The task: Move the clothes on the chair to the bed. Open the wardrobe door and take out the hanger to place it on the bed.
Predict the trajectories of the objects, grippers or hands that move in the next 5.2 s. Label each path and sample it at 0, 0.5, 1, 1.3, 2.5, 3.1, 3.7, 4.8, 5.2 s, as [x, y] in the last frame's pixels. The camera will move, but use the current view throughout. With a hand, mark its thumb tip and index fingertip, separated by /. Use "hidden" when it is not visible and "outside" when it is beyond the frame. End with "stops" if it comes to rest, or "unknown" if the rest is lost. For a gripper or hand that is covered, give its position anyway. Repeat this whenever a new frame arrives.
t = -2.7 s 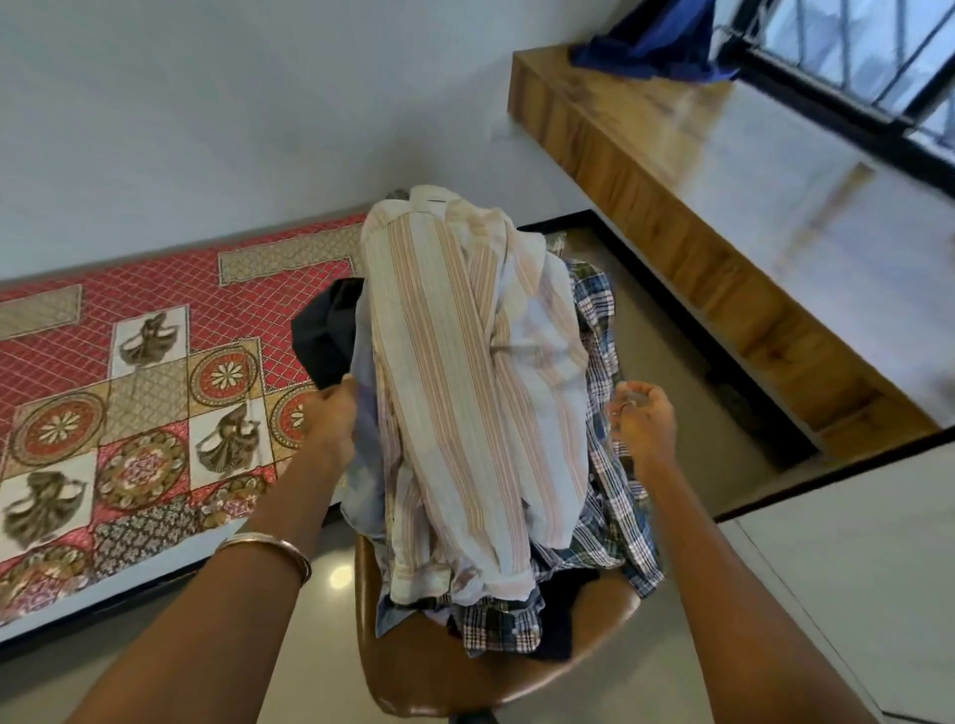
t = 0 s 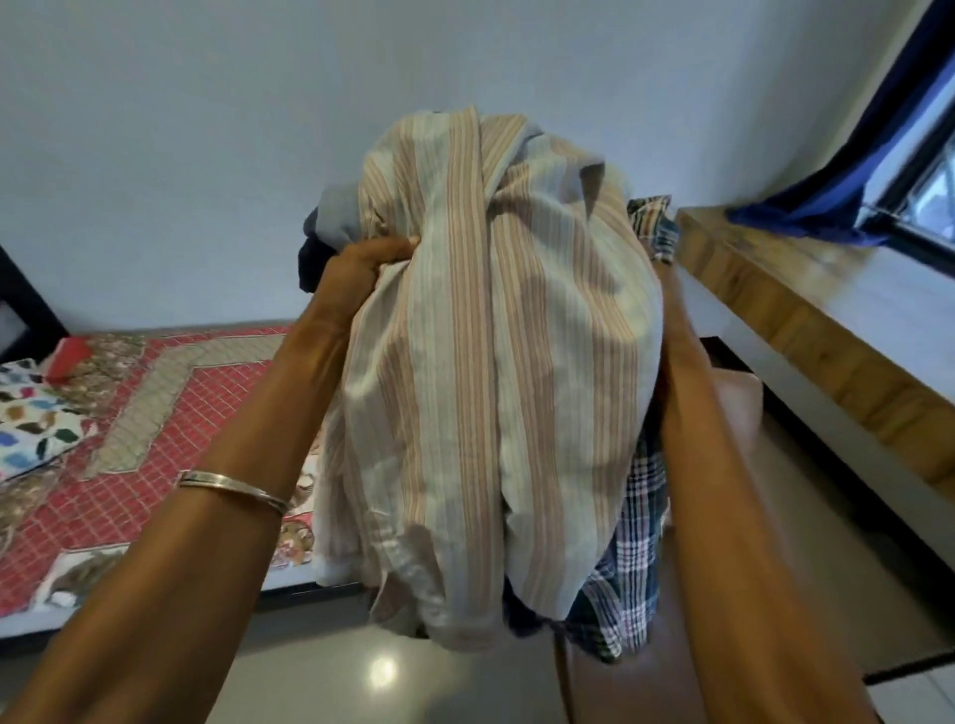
cream and peach striped shirt: [489, 373] [191, 413] [65, 375] [6, 311] [138, 337] [138, 337] hidden hidden hidden
pile of plaid and dark clothes: [604, 493] [316, 487] [202, 434] [129, 408] [205, 440] [205, 440] hidden hidden hidden
left hand: [412, 252]/[422, 247] [89, 297]/[116, 293] [19, 280]/[56, 294] outside/[19, 233] [131, 369]/[145, 369] [251, 319]/[260, 319] [685, 559]/[720, 576] unknown

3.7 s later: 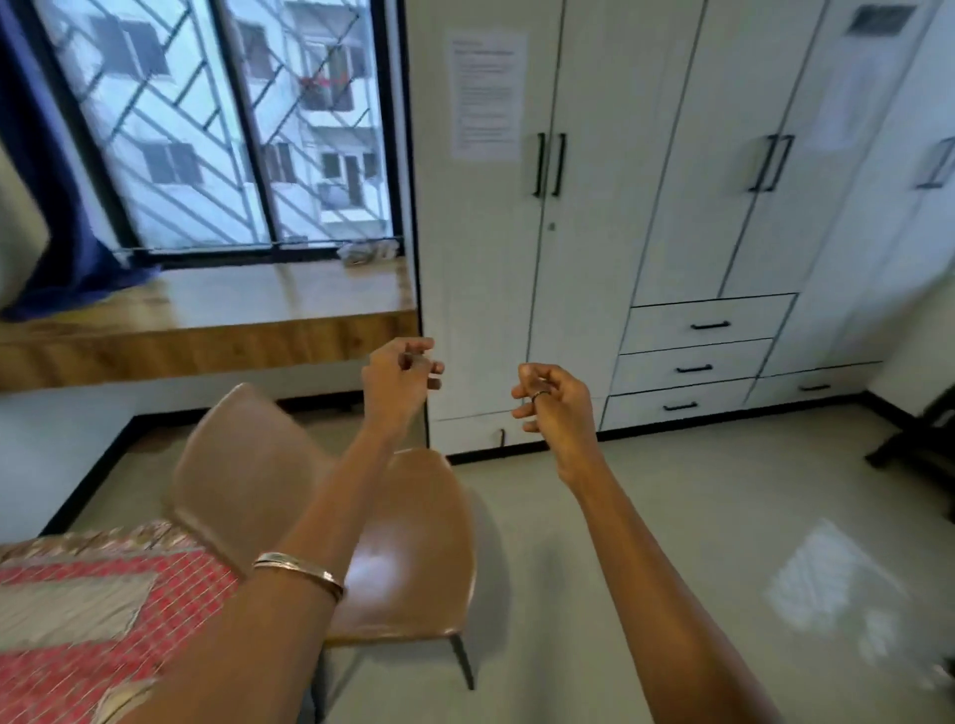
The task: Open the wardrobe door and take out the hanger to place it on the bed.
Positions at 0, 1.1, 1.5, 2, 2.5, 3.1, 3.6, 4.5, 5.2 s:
white wardrobe door with lock: [671, 358] [669, 174] [632, 146] [625, 157] [666, 168] [756, 183] [681, 233] stops
left hand: [423, 356]/[433, 347] [552, 190]/[556, 184] [549, 163]/[555, 156] [565, 163]/[565, 160] [635, 182]/[643, 188] [768, 215]/[761, 200] [684, 188]/[689, 185] [559, 167]/[569, 163] [537, 174]/[548, 185]
right hand: [526, 374]/[517, 374] [600, 198]/[593, 199] [579, 163]/[573, 170] [579, 170]/[576, 181] [649, 182]/[644, 189] [779, 196]/[770, 192] [746, 176]/[746, 170] [559, 206]/[558, 197] [543, 238]/[551, 234]

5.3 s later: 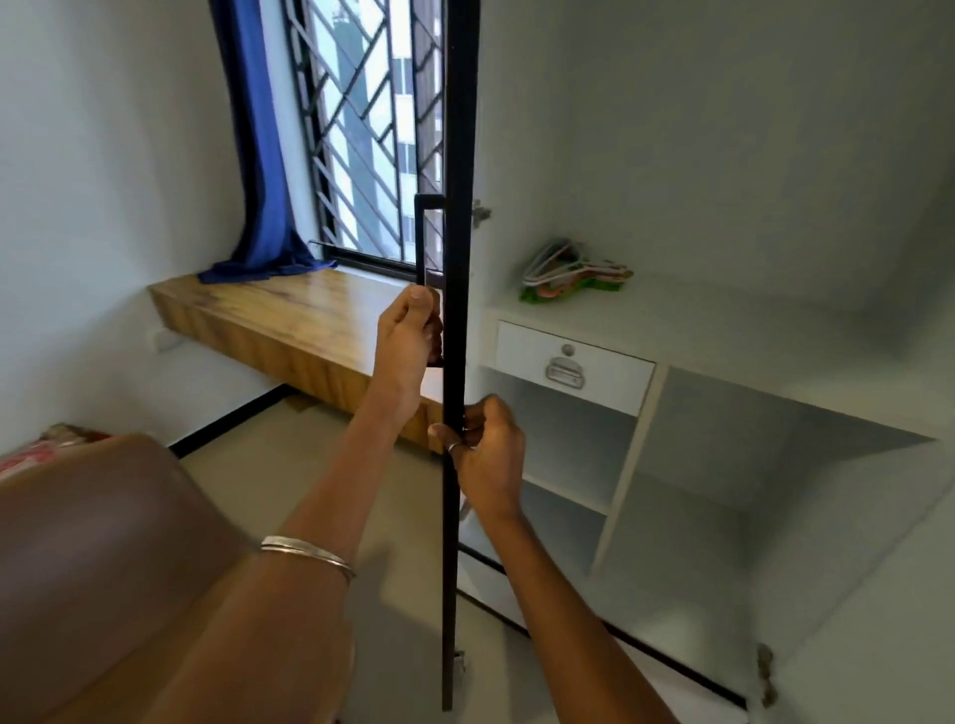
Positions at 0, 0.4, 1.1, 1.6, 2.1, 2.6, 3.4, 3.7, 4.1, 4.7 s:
white wardrobe door with paper notice: [455, 343] [397, 314] [427, 271] stops
bunch of colorful plastic hangers: [569, 273] [569, 273] [569, 273] [569, 273] [569, 273] [546, 279] [567, 273] [581, 291] [597, 323] [549, 437]
left hand: [423, 288]/[437, 320] [279, 286]/[314, 288] [383, 308]/[394, 308] [477, 335]/[485, 332] [515, 266]/[508, 274] [546, 243]/[533, 264] [553, 266]/[556, 265] [573, 272]/[569, 275] [590, 296]/[590, 300] [524, 388]/[523, 388]
right hand: [427, 425]/[461, 423] [327, 424]/[333, 416] [395, 388]/[375, 388] [547, 338]/[540, 327] [579, 296]/[576, 305] [554, 255]/[565, 272] [571, 251]/[573, 258] [588, 265]/[596, 279] [614, 307]/[617, 310] [577, 418]/[581, 406]

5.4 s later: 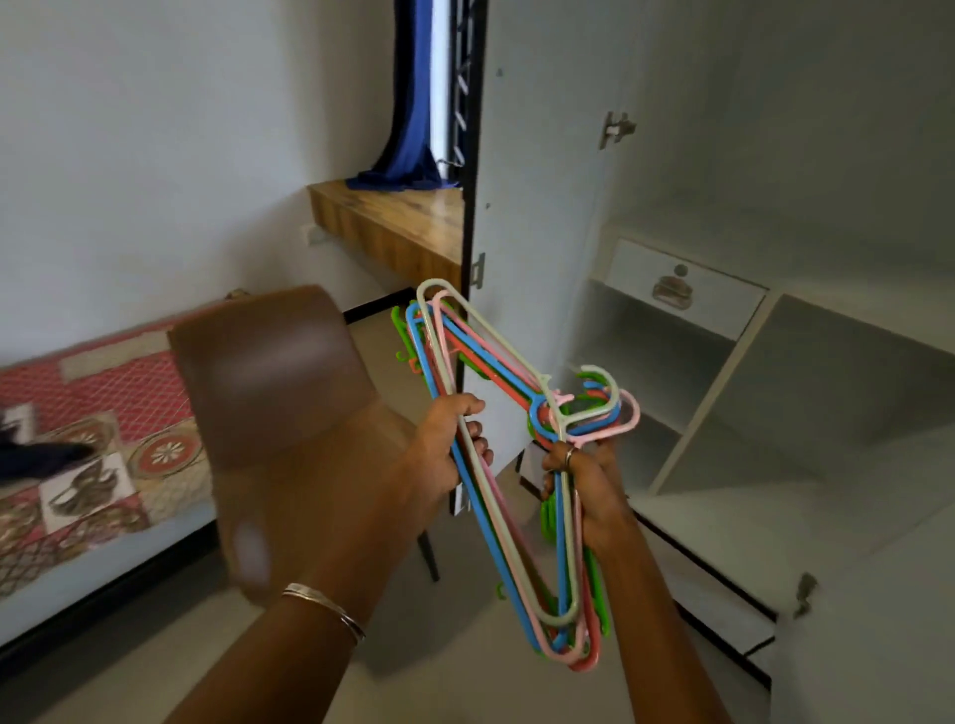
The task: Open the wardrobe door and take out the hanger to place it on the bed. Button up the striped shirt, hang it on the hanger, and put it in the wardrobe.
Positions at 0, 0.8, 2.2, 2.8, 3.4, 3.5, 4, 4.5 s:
bunch of colorful plastic hangers: [510, 463] [80, 504] [218, 399] [246, 416] stops
left hand: [487, 411]/[469, 419] outside [160, 384]/[175, 390] [178, 418]/[190, 430] [40, 450]/[41, 454] outside outside outside
right hand: [547, 465]/[566, 420] [32, 465]/[90, 478] [203, 404]/[236, 404] [239, 426]/[252, 434] [140, 416]/[152, 416] [108, 427]/[119, 426] outside outside

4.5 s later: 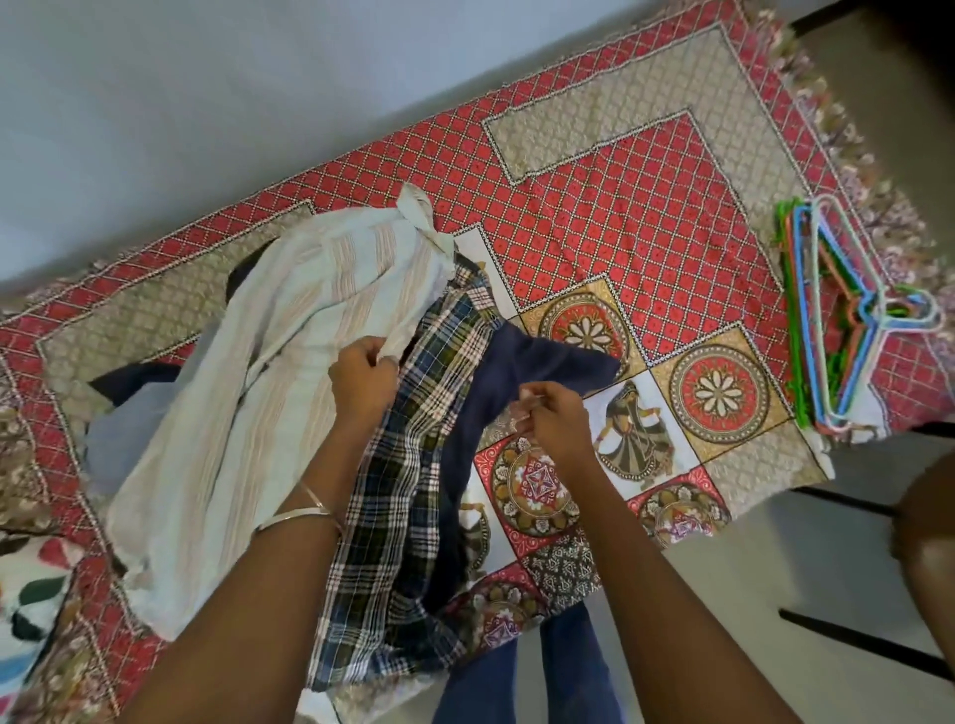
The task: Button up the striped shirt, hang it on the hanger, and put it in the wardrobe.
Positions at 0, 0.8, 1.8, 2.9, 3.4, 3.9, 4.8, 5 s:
cream and peach striped shirt: [276, 388] [354, 471] [799, 564] hidden outside outside [827, 522] [792, 380]
left hand: [386, 364]/[397, 353] [438, 140]/[432, 260] unknown
right hand: [529, 395]/[518, 397] [481, 341]/[477, 353] unknown

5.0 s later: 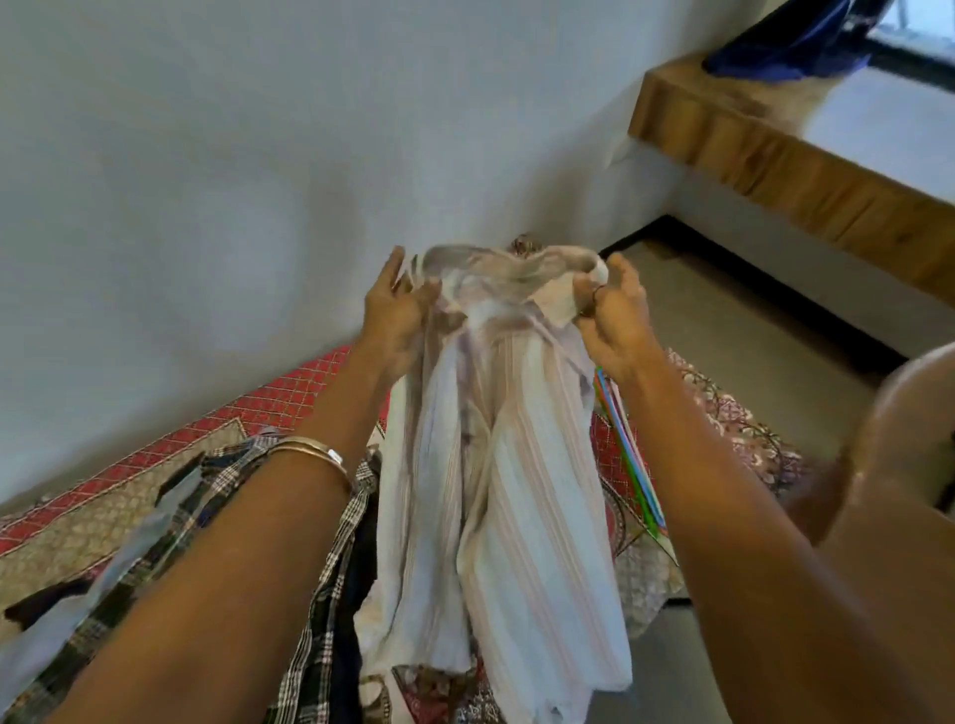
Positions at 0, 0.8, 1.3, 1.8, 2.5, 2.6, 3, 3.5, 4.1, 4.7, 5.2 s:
cream and peach striped shirt: [500, 478] [500, 479] [496, 494] [499, 511] [489, 515] [488, 516] [490, 522] [484, 528] [478, 521] stops
left hand: [435, 294]/[406, 263] [438, 574]/[412, 548] [429, 598]/[415, 587] [417, 576]/[414, 589] [436, 616]/[449, 591] [434, 641]/[444, 616] [425, 659]/[437, 650] [428, 632]/[435, 627] [439, 638]/[442, 642] [447, 637]/[449, 631] [444, 629]/[446, 622]
right hand: [573, 297]/[590, 263] [579, 601]/[620, 619] [589, 633]/[611, 647] [618, 674]/[622, 668] [551, 722]/[535, 708] [542, 696]/[523, 686] [473, 654]/[467, 646] [464, 647]/[470, 636] [461, 650]/[453, 630] [462, 642]/[454, 634] [450, 638]/[450, 637]

